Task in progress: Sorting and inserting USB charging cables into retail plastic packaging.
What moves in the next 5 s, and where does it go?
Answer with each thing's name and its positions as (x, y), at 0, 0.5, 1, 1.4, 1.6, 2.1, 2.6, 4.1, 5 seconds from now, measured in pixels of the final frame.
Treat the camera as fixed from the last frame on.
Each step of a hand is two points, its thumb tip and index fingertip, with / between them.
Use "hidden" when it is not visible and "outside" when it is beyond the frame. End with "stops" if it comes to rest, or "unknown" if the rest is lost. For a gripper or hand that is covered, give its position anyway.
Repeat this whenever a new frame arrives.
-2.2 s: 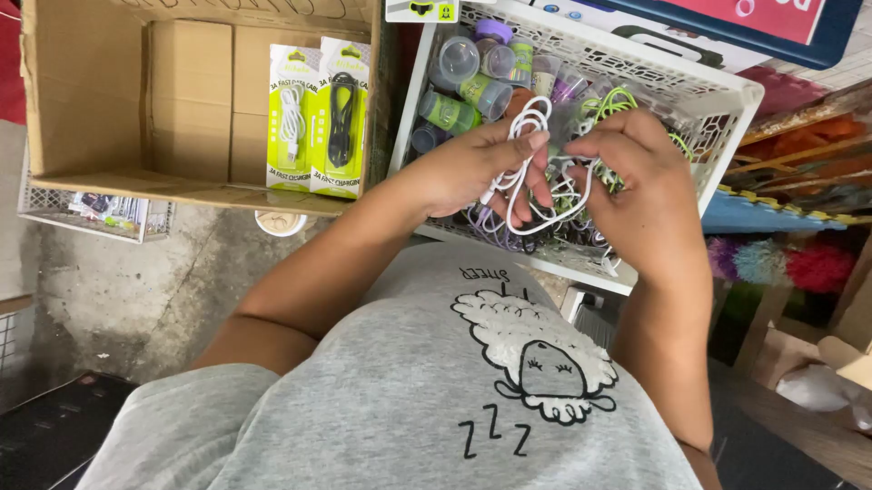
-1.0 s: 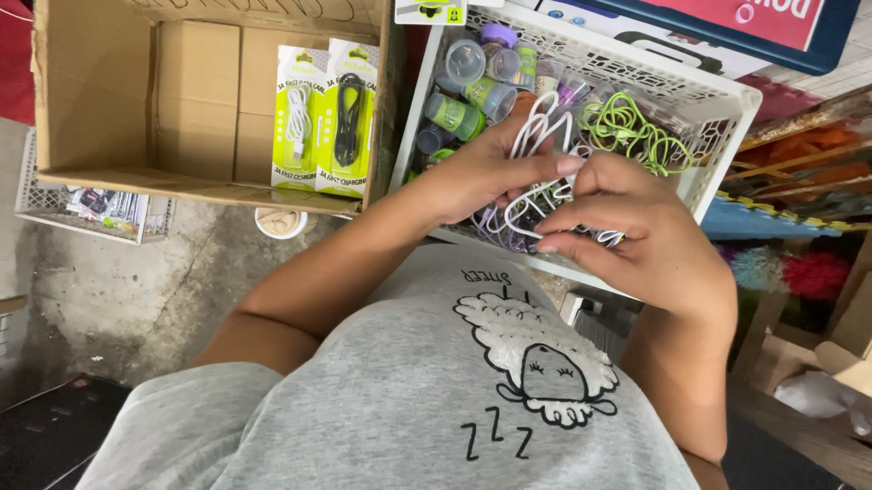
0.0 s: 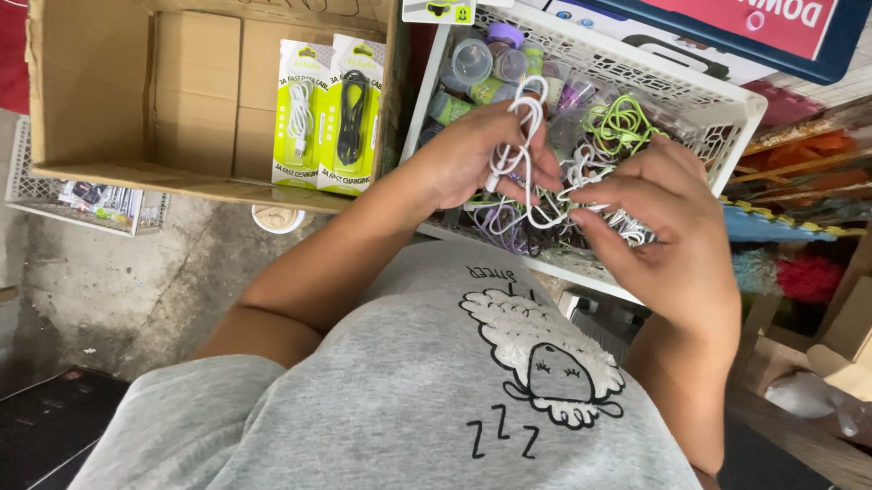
white USB charging cable: (523, 150) (562, 180) (572, 178) (561, 164) (568, 149) (564, 154) (522, 116) (550, 168) (533, 140)
left hand: (525, 130)/(540, 140) (576, 157)/(593, 190) (568, 168)/(555, 208) (557, 142)/(546, 194) (574, 159)/(593, 147) (566, 145)/(581, 158) (502, 78)/(541, 118) (562, 159)/(581, 162) (539, 114)/(555, 119)
right hand: (573, 219)/(583, 197) (579, 166)/(598, 172) (602, 142)/(611, 143) (580, 144)/(585, 122) (592, 137)/(591, 107) (610, 129)/(595, 104) (542, 173)/(548, 130) (562, 163)/(574, 167) (559, 159)/(562, 153)

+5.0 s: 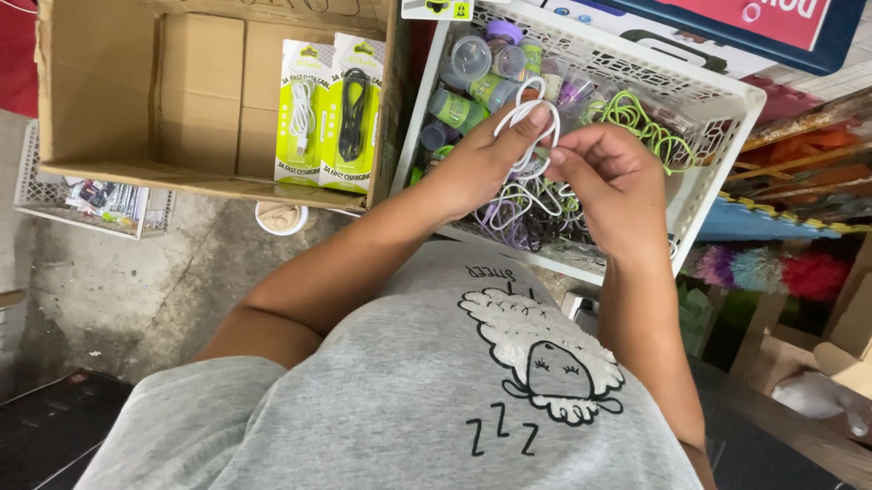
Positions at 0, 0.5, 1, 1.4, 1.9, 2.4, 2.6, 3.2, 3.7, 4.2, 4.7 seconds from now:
white USB charging cable: (531, 136) (523, 151) (504, 121) (505, 116) (510, 109) (524, 114) (535, 118) (550, 134) (549, 134) (553, 141) (535, 143)
left hand: (537, 110)/(554, 114) (549, 121)/(562, 141) (519, 92)/(528, 116) (519, 84)/(535, 107) (529, 101)/(537, 96) (520, 124)/(520, 103) (523, 139)/(524, 117) (551, 158)/(550, 128) (551, 163)/(557, 117) (539, 172)/(555, 155) (537, 147)/(552, 136)
right hand: (558, 155)/(561, 149) (541, 157)/(548, 150) (519, 195)/(507, 180) (517, 212)/(524, 204) (513, 192)/(532, 171) (596, 147)/(594, 148) (630, 136)/(623, 145) (652, 107)/(651, 108) (591, 114)/(624, 118) (599, 126)/(619, 127) (563, 144)/(571, 130)

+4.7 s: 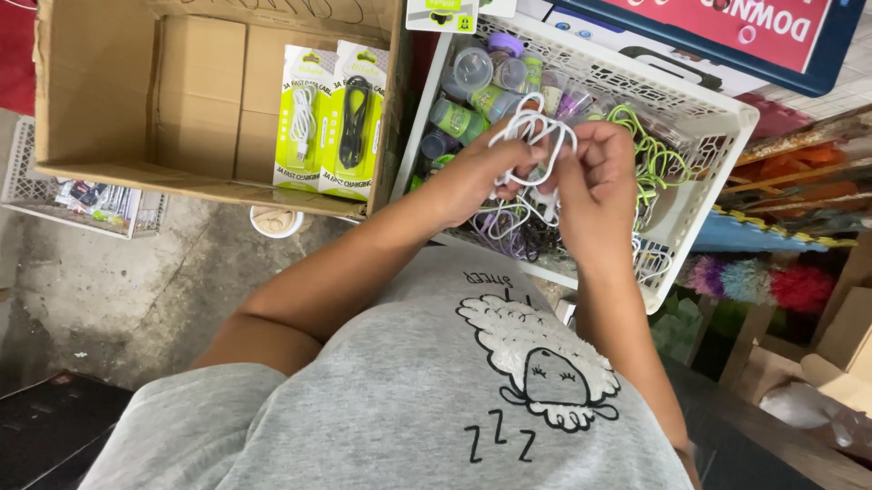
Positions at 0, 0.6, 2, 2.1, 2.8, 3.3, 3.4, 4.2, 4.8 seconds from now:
white USB charging cable: (535, 147) (573, 156) (593, 174) (593, 175) (556, 164) (560, 159) (564, 159) (583, 174) (556, 178)
left hand: (538, 151)/(553, 140) (525, 163)/(521, 138) (495, 174)/(497, 168) (494, 179)/(498, 170) (553, 132)/(573, 125) (531, 132)/(526, 129) (524, 144)/(513, 142) (500, 195)/(508, 189) (535, 178)/(553, 131)
right hand: (563, 148)/(572, 134) (679, 117)/(674, 109) (708, 107)/(711, 99) (707, 103)/(713, 98) (595, 129)/(570, 115) (604, 123)/(581, 153) (615, 120)/(592, 153) (614, 119)/(612, 129) (539, 188)/(538, 148)

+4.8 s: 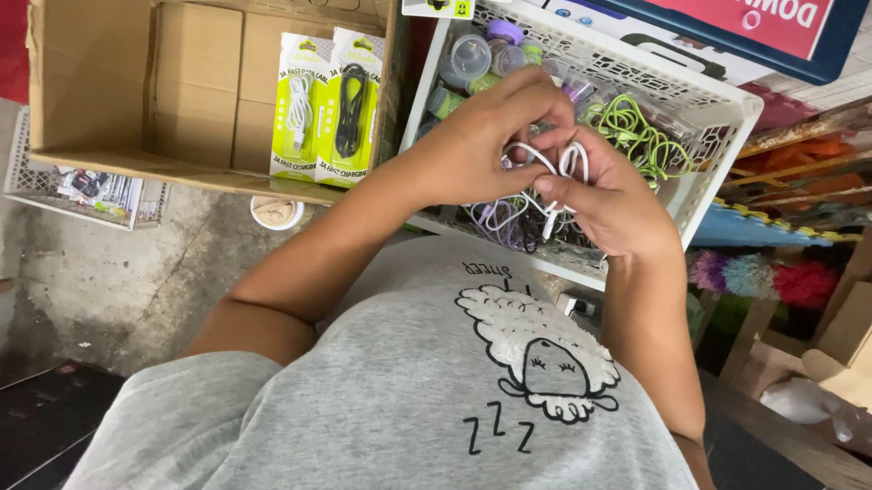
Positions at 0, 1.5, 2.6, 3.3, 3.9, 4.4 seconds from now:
white USB charging cable: (561, 174) (601, 171) (591, 156) (622, 177) (578, 162) (598, 155)
left hand: (540, 174)/(559, 126) (513, 208)/(516, 203) (536, 202)/(538, 168) (554, 202)/(567, 186) (563, 152)/(566, 152) (540, 154)/(548, 128)
right hand: (544, 184)/(543, 144) (678, 106)/(650, 120) (663, 108)/(626, 118) (711, 117)/(677, 130) (567, 146)/(568, 122) (644, 116)/(635, 126)

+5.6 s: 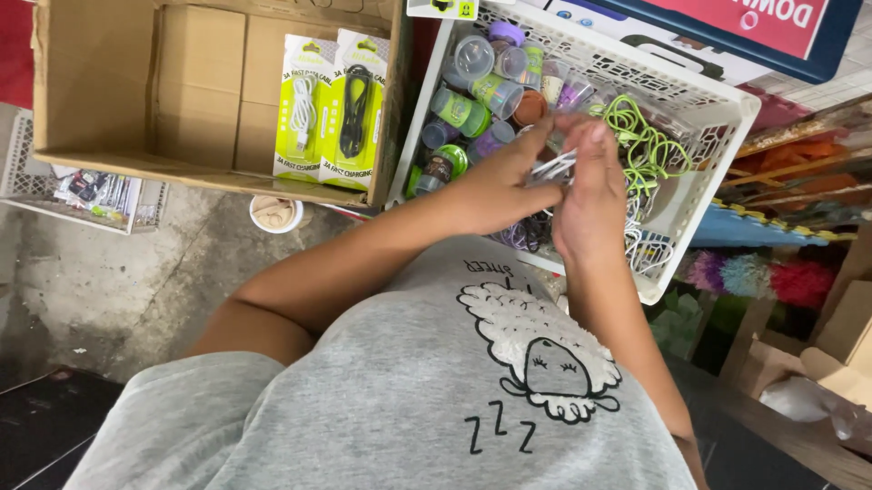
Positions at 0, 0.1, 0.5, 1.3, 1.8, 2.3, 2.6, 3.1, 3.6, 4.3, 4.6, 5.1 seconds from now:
white USB charging cable: (553, 169) (550, 167) (536, 168) (522, 162) (489, 142) (484, 155) (485, 155) (490, 154) (483, 136) (512, 158) (526, 194) (522, 186)
left hand: (562, 190)/(554, 119) (558, 202)/(568, 133) (540, 184)/(537, 188) (535, 158)/(548, 163) (502, 138)/(563, 120) (492, 152)/(565, 126) (494, 154)/(564, 126) (503, 158)/(559, 112) (495, 147)/(510, 159) (502, 182)/(516, 165) (507, 223)/(495, 213) (515, 203)/(513, 171)
right hand: (603, 130)/(570, 150) (588, 129)/(558, 144) (547, 140)/(547, 113) (549, 135)/(548, 99) (511, 181)/(512, 149) (508, 186)/(512, 173) (502, 187)/(509, 167) (516, 170)/(527, 165) (543, 179)/(536, 167) (524, 227)/(497, 197) (517, 202)/(499, 195) (534, 180)/(537, 178)

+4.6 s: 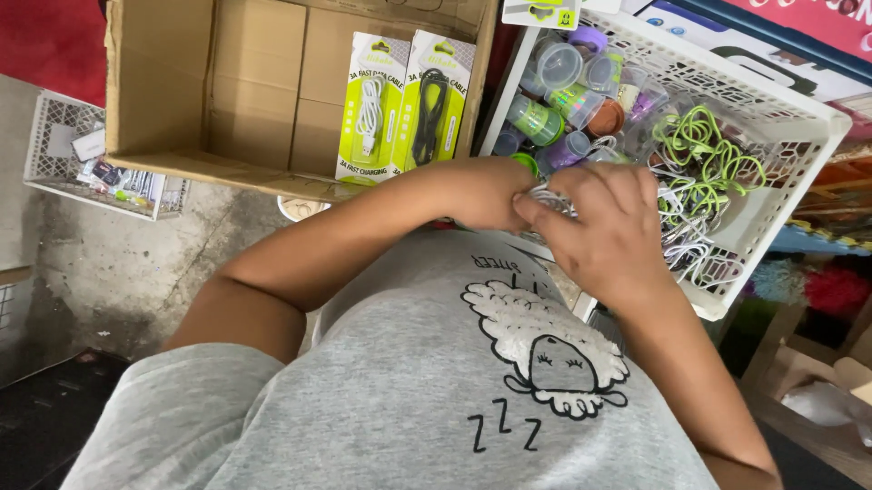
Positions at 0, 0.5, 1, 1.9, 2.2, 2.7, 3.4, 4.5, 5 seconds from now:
white USB charging cable: (548, 199) (545, 191) (549, 191) (543, 201) (557, 188) (555, 181) (562, 181) (573, 159) (563, 183)
left hand: (526, 226)/(515, 216) (536, 207)/(535, 175) (543, 200)/(559, 166) (559, 178)/(557, 214) (565, 188)/(576, 191) (560, 162)/(570, 177) (561, 185)/(573, 175) (564, 179)/(566, 162) (568, 178)/(578, 199)
right hand: (539, 208)/(521, 200) (557, 185)/(560, 183) (559, 196)/(559, 181) (572, 202)/(565, 195) (572, 194)/(575, 189) (573, 187)/(576, 182) (584, 204)/(576, 194) (603, 173)/(606, 126) (587, 180)/(599, 174)

